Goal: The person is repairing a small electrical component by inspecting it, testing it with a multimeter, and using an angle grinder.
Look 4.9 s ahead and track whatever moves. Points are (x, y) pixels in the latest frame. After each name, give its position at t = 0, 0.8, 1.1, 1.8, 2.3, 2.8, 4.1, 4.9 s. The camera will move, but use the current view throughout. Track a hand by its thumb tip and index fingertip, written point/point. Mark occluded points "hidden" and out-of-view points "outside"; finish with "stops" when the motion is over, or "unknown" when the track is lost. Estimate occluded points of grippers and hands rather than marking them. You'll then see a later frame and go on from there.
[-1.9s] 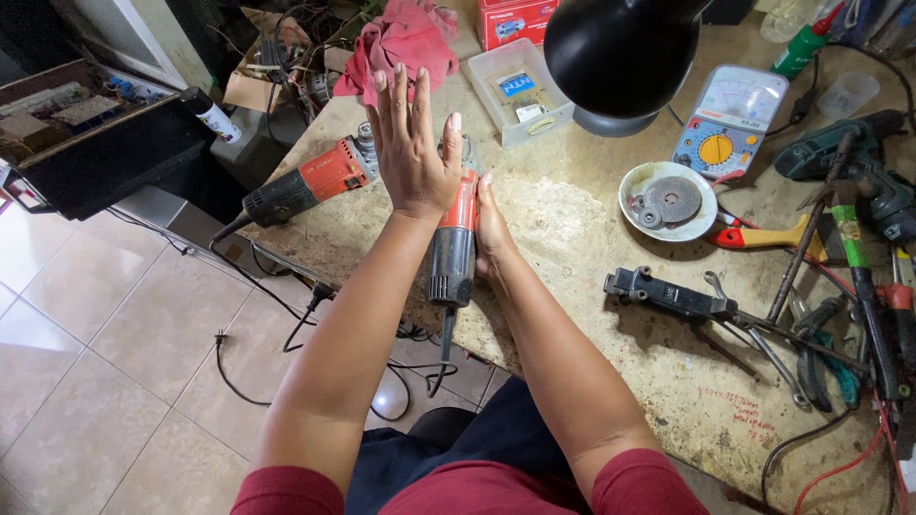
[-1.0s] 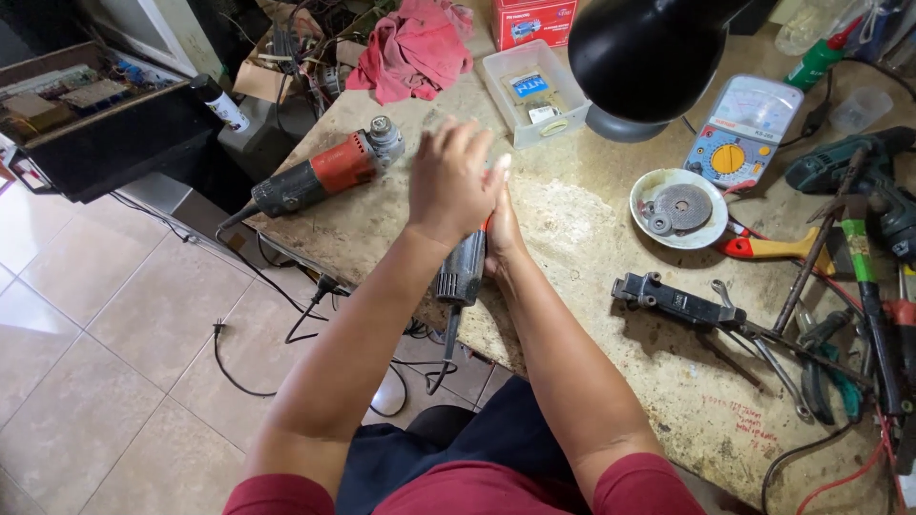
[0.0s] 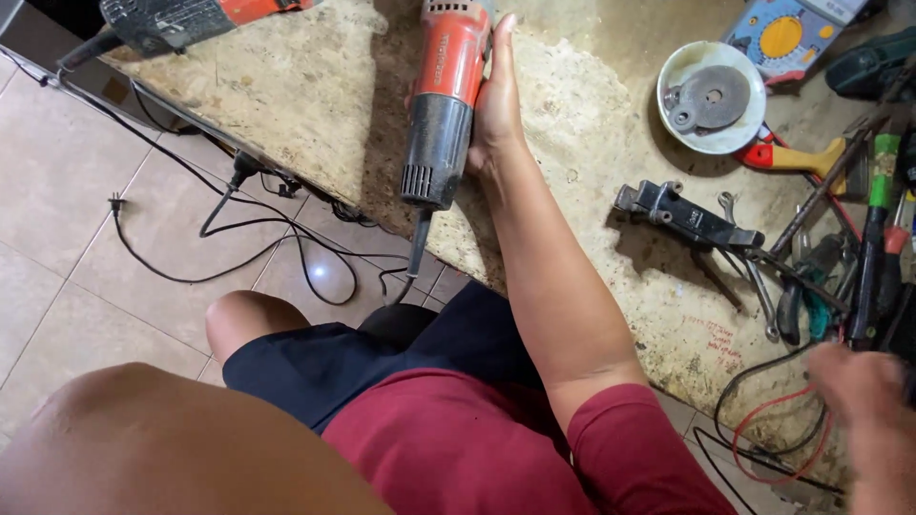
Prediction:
red and black angle grinder: (445, 89) (445, 79) (434, 74) (434, 79) (451, 84) (470, 89) (462, 93) (457, 93)
left hand: (828, 485)/(868, 432) (469, 177)/(383, 80) (450, 167)/(388, 87) (449, 163)/(387, 78) (454, 169)/(396, 73) (467, 173)/(416, 52) outside outside
right hand: (514, 17)/(432, 66) (505, 4)/(431, 33) (496, 10)/(410, 27) (485, 28)/(415, 33) (508, 17)/(443, 26) (551, 21)/(462, 30) (542, 24)/(474, 45) (540, 23)/(481, 52)

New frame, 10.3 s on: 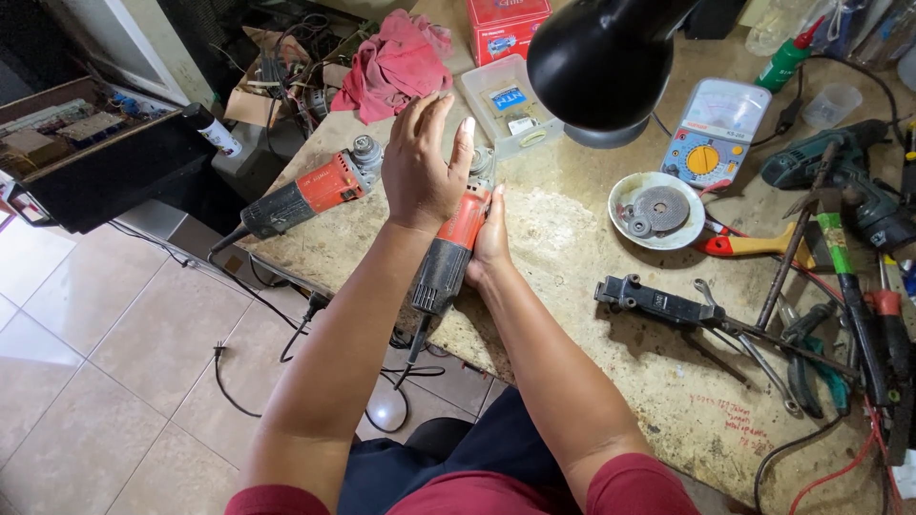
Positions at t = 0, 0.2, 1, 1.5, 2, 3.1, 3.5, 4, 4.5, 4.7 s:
left hand: (465, 120)/(452, 96) (465, 120)/(451, 97) (469, 128)/(452, 104) (463, 133)/(447, 106) (481, 148)/(470, 118) (488, 183)/(427, 152) (345, 155)/(327, 172) (356, 155)/(329, 163) stops

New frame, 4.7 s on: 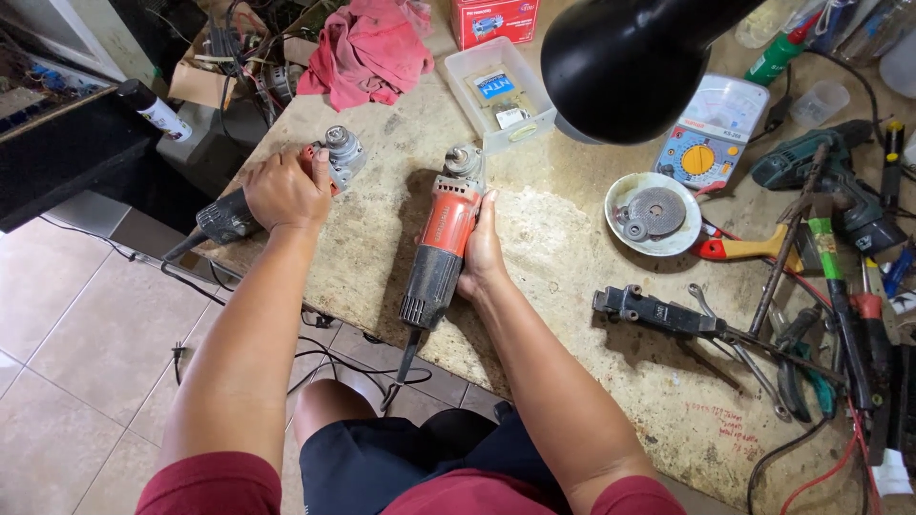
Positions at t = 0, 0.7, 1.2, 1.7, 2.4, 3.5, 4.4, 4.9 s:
left hand: (326, 153)/(298, 165) (329, 154)/(300, 166) (329, 155)/(300, 166) (331, 155)/(300, 167) (348, 163)/(299, 166) (346, 147)/(300, 156) (350, 159)/(302, 162) (348, 150)/(305, 164)

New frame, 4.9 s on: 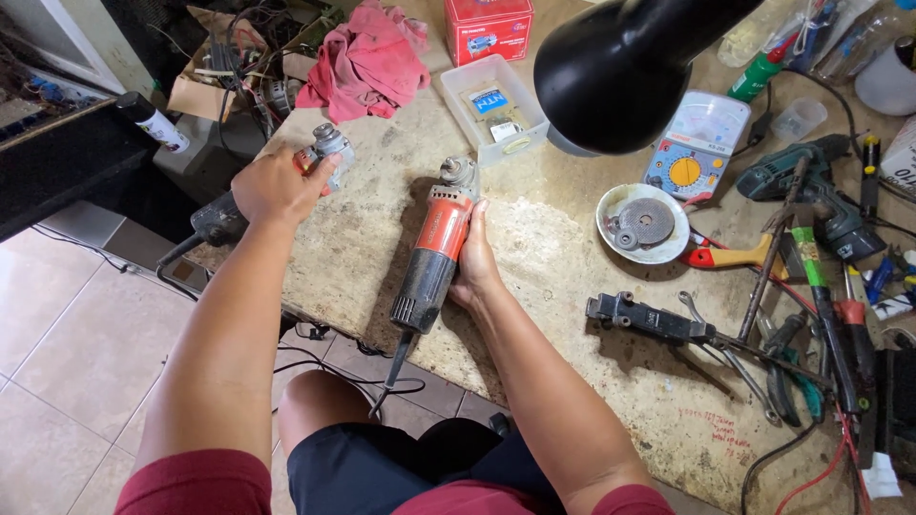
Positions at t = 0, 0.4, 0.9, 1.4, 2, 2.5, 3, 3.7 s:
red and black angle grinder: (439, 242) (437, 242) (436, 244) (443, 246) (444, 247) (445, 245) (420, 249) (404, 280)
left hand: (344, 156)/(302, 171) (339, 176)/(296, 169) (438, 118)/(422, 102) (456, 126)/(440, 107) (455, 126)/(444, 111) (447, 164)/(409, 145) (453, 254)/(408, 238) (402, 293)/(391, 240)
right hand: (491, 199)/(434, 216) (491, 199)/(433, 216) (488, 197)/(433, 224) (492, 191)/(438, 220) (492, 193)/(436, 221) (500, 195)/(434, 208) (478, 199)/(411, 207) (397, 284)/(407, 270)

